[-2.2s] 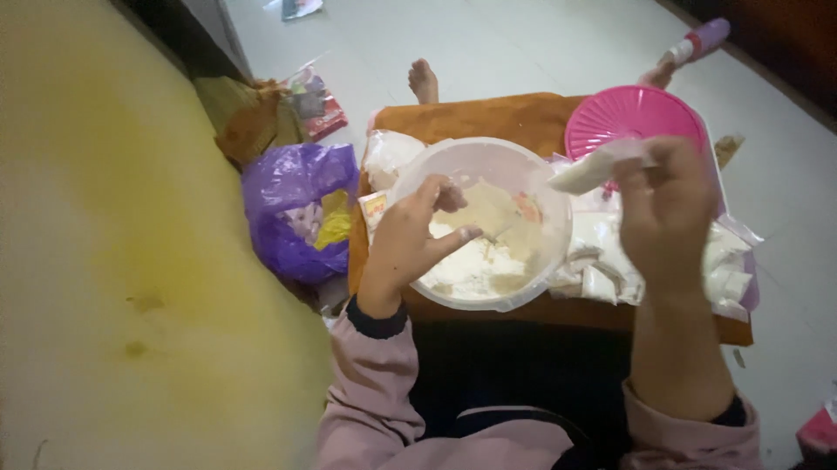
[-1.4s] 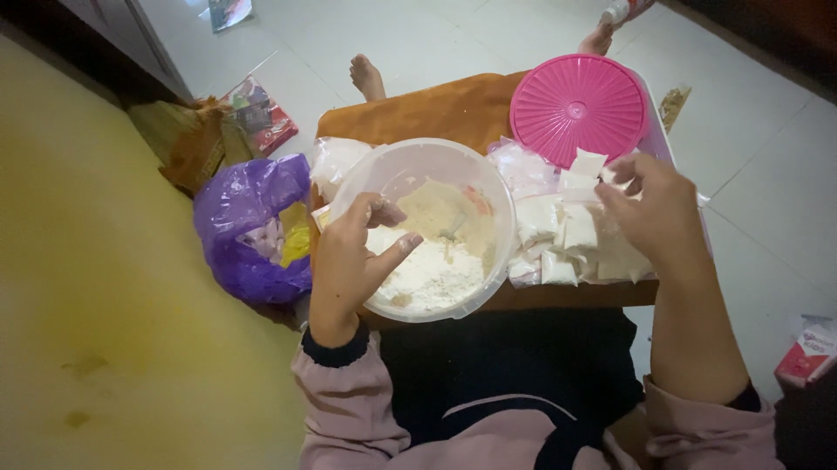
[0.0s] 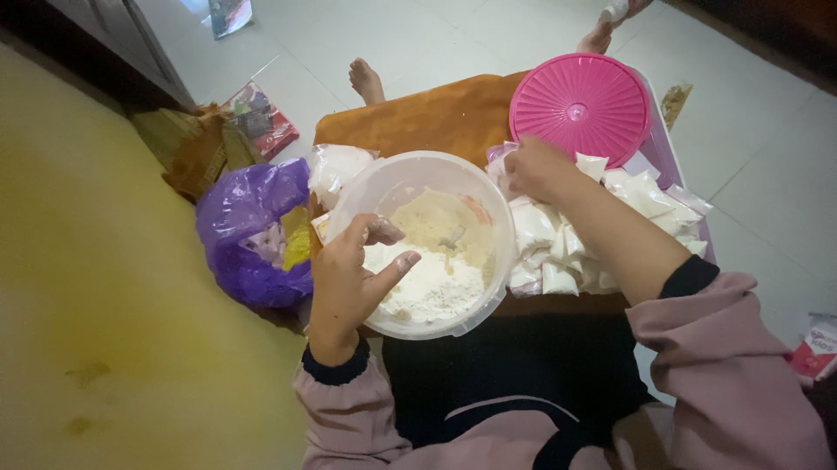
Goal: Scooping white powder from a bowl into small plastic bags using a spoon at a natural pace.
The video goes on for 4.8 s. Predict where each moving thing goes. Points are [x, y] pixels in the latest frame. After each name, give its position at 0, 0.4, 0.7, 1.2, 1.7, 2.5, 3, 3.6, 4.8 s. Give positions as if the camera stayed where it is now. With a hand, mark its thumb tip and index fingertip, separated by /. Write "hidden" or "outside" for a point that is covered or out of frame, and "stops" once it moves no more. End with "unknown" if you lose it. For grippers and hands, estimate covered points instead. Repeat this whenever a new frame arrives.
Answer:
small clear zip bag: hidden [517, 168] [519, 149] [512, 127] [382, 224] [404, 238] [403, 243] [405, 247] [410, 235]
left hand: [414, 254]/[391, 236] [414, 256]/[391, 238] [411, 250]/[388, 232] [408, 249]/[392, 233] [378, 232]/[385, 223] [382, 237]/[382, 231] [384, 233]/[386, 234] [391, 236]/[394, 239] [401, 242]/[394, 237]
right hand: [511, 190]/[508, 175] [513, 165]/[517, 161] [538, 125]/[541, 138] [551, 104]/[540, 120] [399, 238]/[405, 243] [427, 229]/[430, 212] [428, 226]/[422, 223] [417, 238]/[411, 230] [428, 238]/[428, 242]

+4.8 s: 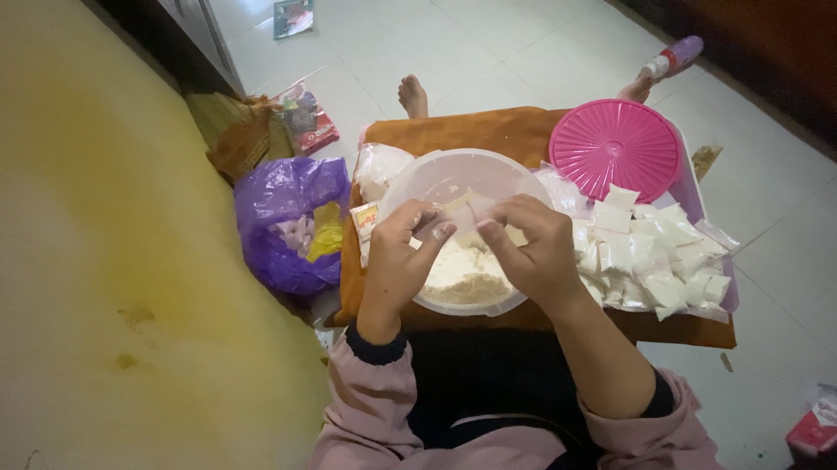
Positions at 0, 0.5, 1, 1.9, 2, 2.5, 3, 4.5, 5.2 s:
small clear zip bag: [463, 218] [456, 213] [462, 217] [429, 220] [418, 219] [409, 213] [403, 211] [436, 208] [436, 219]
long metal spoon: [480, 245] [480, 245] [480, 245] [480, 245] [480, 245] [477, 244] [461, 195] [531, 173] [494, 211]
left hand: [454, 223]/[446, 219] [485, 242]/[442, 194] [473, 239]/[453, 204] [453, 222]/[436, 210] [443, 216]/[425, 206] [432, 213]/[421, 207] [425, 212]/[417, 210] [451, 229]/[434, 207] [457, 233]/[436, 202]
right hand: [482, 220]/[477, 228] [496, 218]/[471, 221] [467, 241]/[454, 237] [512, 203]/[499, 182] [493, 231]/[501, 195] [493, 239]/[480, 233] [484, 193]/[479, 195] [588, 132]/[585, 129] [536, 189]/[545, 201]

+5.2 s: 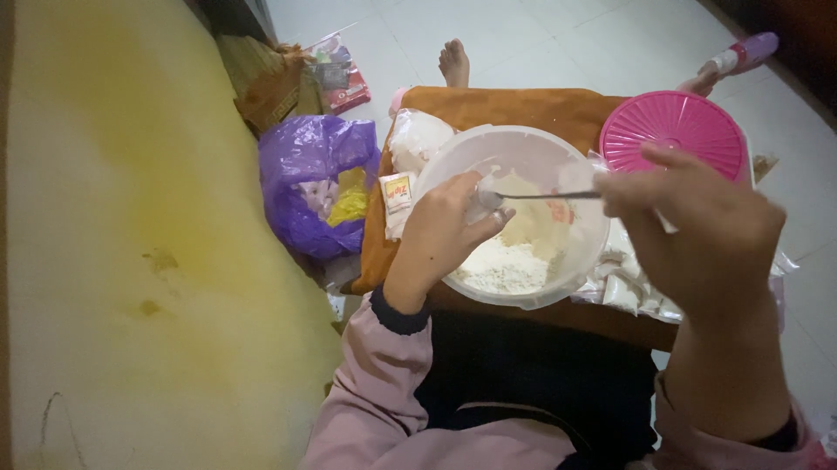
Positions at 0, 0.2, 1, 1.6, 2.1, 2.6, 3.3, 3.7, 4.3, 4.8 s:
small clear zip bag: [483, 198] [481, 198] [455, 190] [459, 191] [460, 189] [479, 185] [484, 201] [480, 200] [456, 199] [450, 199]
long metal spoon: [556, 196] [553, 203] [513, 180] [510, 195] [511, 197] [571, 166] [556, 201] [566, 210] [516, 179] [513, 190]
left hand: [505, 215]/[484, 180] [504, 215]/[482, 176] [485, 194]/[477, 183] [488, 197]/[472, 184] [493, 200]/[473, 183] [498, 206]/[485, 186] [506, 219]/[485, 180] [502, 222]/[484, 182] [482, 210]/[472, 184] [476, 212]/[471, 197]
right hand: [606, 177]/[617, 191] [606, 196]/[622, 215] [539, 176]/[534, 172] [529, 194]/[521, 192] [529, 200]/[522, 194] [625, 144]/[617, 137] [618, 191]/[631, 215] [631, 211]/[642, 239] [539, 167]/[537, 171] [536, 186]/[529, 180]

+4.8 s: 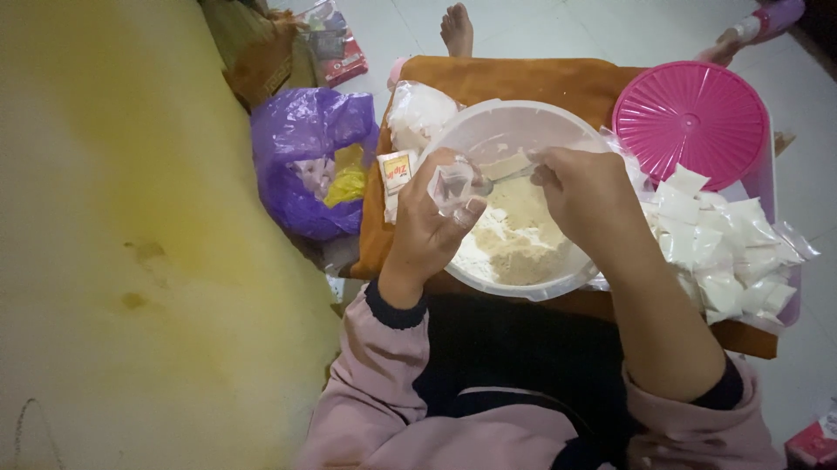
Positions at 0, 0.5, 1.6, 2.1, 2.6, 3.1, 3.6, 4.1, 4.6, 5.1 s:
small clear zip bag: [451, 185] [453, 186] [498, 181] [488, 187] [476, 172] [468, 172] stops
long metal spoon: [518, 174] [512, 190] [642, 132] [563, 192] [588, 144] [523, 164] [521, 163] [518, 172] [517, 182] [518, 175]
left hand: [479, 200]/[473, 183] [484, 199]/[474, 179] [517, 203]/[489, 162] [511, 198]/[483, 170] [502, 185]/[482, 159] [495, 182]/[482, 157] [492, 179]/[479, 164] stops
right hand: [542, 169]/[535, 162] [537, 188]/[530, 180] [749, 104]/[755, 99] [619, 185]/[631, 210] [633, 133]/[629, 128] [545, 161]/[542, 152] [545, 158]/[545, 149] [544, 166]/[538, 163] [537, 182]/[533, 172] [540, 168]/[539, 157]

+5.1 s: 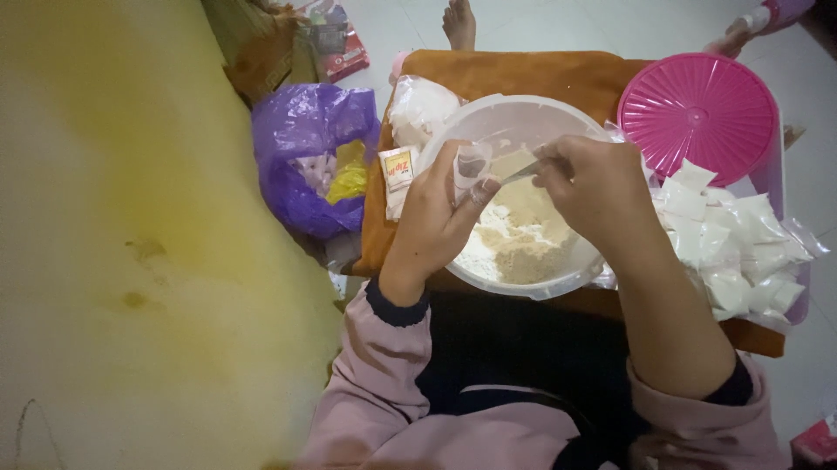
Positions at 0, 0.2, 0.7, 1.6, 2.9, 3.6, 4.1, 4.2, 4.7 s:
small clear zip bag: [471, 168] [475, 172] [496, 186] [493, 183] [487, 174] stops
long metal spoon: [522, 172] [536, 164] [640, 129] [594, 190] [530, 157] [528, 174] [527, 183] [527, 184] [557, 156]
left hand: [495, 177]/[484, 162] [498, 183]/[481, 168] [518, 208]/[492, 162] [516, 202]/[490, 157] [512, 189]/[487, 172] stops
right hand: [544, 165]/[543, 153] [571, 152]/[568, 142] [760, 98]/[761, 90] [666, 185]/[677, 215] [554, 160]/[552, 148] [551, 169]/[547, 159] [548, 185]/[544, 172] [548, 186]/[543, 174] [606, 136]/[599, 129]

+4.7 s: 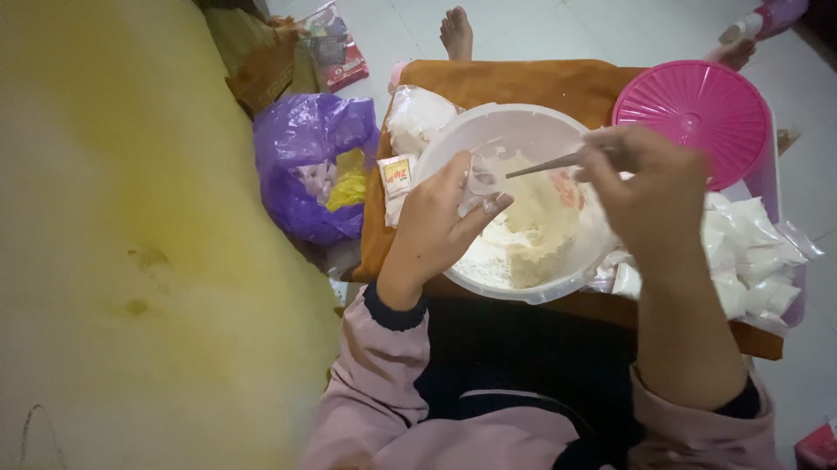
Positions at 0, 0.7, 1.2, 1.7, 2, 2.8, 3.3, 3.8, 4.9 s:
long metal spoon: [549, 164] [615, 164] [595, 166] [524, 173] [523, 170] [523, 176] [523, 191] [522, 200] [601, 148]
left hand: [505, 199]/[480, 169] [509, 209]/[481, 184] [507, 206]/[483, 170] [490, 191]/[478, 175] [494, 196]/[474, 182] [496, 201]/[477, 183] [501, 204]/[477, 185] stops
right hand: [595, 145]/[588, 138] [700, 137]/[715, 128] [700, 173]/[717, 212] [547, 163]/[546, 160] [547, 169]/[546, 163] [546, 170]/[549, 161] [544, 186]/[542, 175] [542, 191]/[542, 180] [682, 118]/[687, 107]

